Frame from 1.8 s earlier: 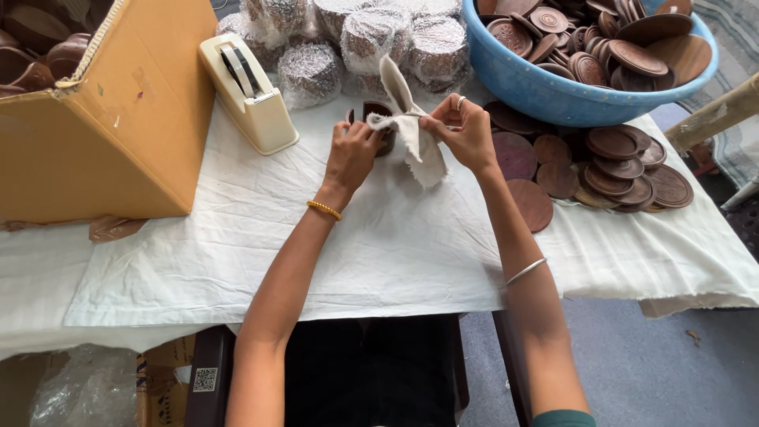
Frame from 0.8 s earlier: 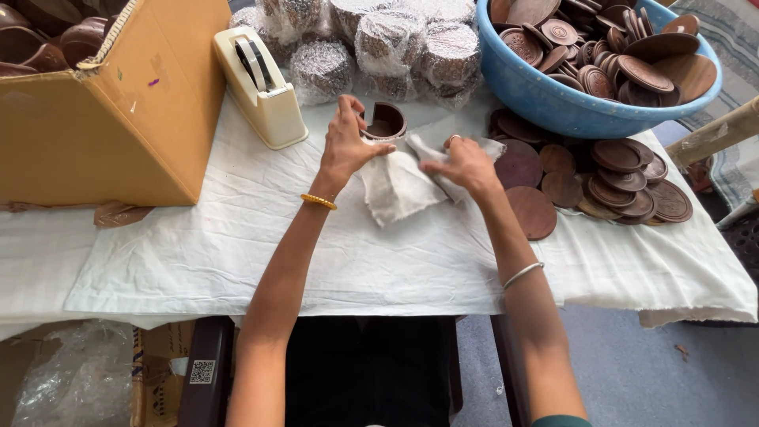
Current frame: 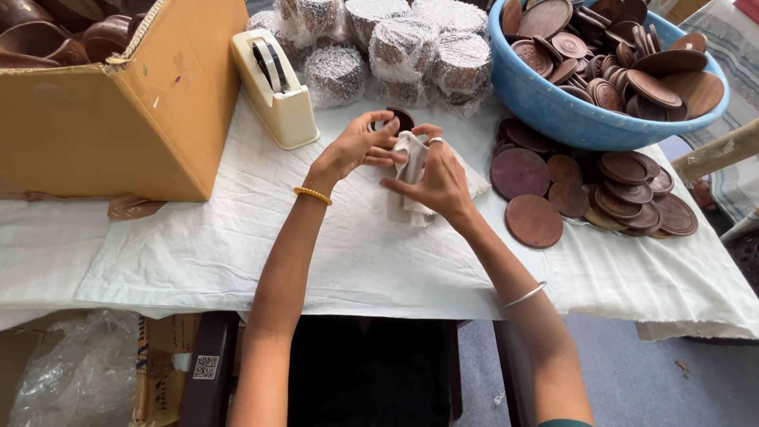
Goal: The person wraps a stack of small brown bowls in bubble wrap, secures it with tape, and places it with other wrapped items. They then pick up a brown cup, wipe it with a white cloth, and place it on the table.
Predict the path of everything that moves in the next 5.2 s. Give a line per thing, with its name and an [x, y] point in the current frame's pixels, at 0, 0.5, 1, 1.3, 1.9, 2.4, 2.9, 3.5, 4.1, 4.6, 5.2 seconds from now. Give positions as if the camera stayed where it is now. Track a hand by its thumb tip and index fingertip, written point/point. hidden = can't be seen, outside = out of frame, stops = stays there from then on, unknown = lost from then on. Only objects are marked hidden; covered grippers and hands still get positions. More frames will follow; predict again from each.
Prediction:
white cloth: [421, 178] [436, 159] [415, 183] [408, 183] [427, 173] [435, 158] [414, 139] [452, 216] [446, 202] [422, 192] [421, 183]
left hand: [394, 131]/[389, 120] [410, 153]/[412, 104] [427, 154]/[408, 112] [423, 159]/[394, 97] [426, 140]/[398, 74] [425, 170]/[423, 150] [418, 145]/[419, 131] [437, 155]/[437, 135] [442, 197]/[442, 186] [416, 150]/[428, 143] [413, 143]/[417, 137]
right hand: [387, 181]/[414, 133] [449, 129]/[459, 105] [469, 115]/[494, 92] [405, 185]/[421, 122] [415, 160]/[425, 143] [430, 136]/[451, 116] [427, 152]/[429, 136] [447, 145]/[454, 133] [466, 119]/[480, 113] [431, 177]/[434, 160] [422, 185]/[429, 156]

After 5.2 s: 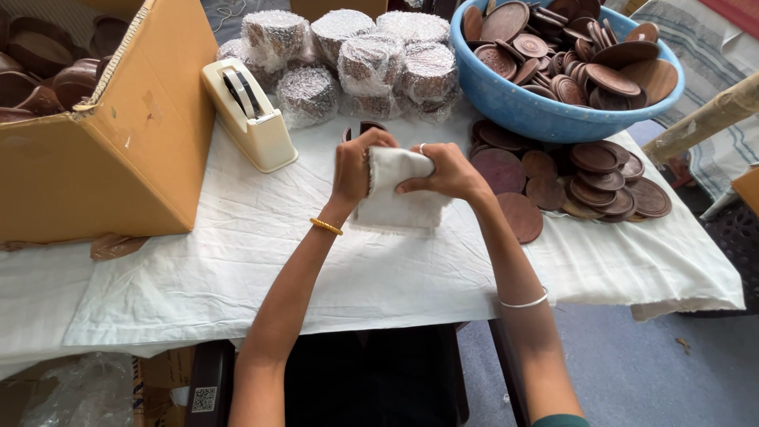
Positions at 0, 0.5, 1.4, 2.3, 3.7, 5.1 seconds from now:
white cloth: [401, 190] [415, 160] [421, 148] [403, 147] [409, 137] [411, 153]
brown wooden slotted cup: [365, 136] [365, 136] [365, 136] [365, 136] [387, 162] [400, 164]
left hand: [388, 151]/[391, 145] [415, 191]/[410, 139] [407, 160]/[404, 147] [407, 154]/[406, 135] [396, 157]/[395, 150] [374, 147]/[382, 160]
right hand: [401, 191]/[406, 162] [428, 146]/[436, 133] [423, 130]/[441, 122] [405, 135]/[415, 119] [410, 132]/[436, 106] [411, 142]/[400, 143]

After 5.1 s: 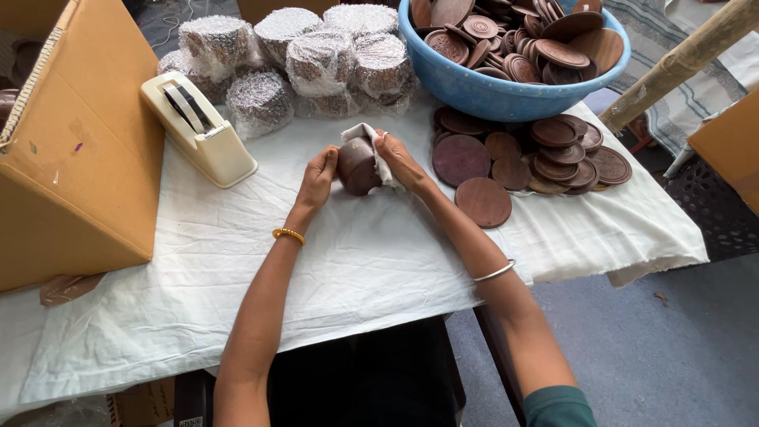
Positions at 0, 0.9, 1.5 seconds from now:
left hand: [336, 148]/[346, 161] [308, 132]/[332, 156] [318, 134]/[335, 157]

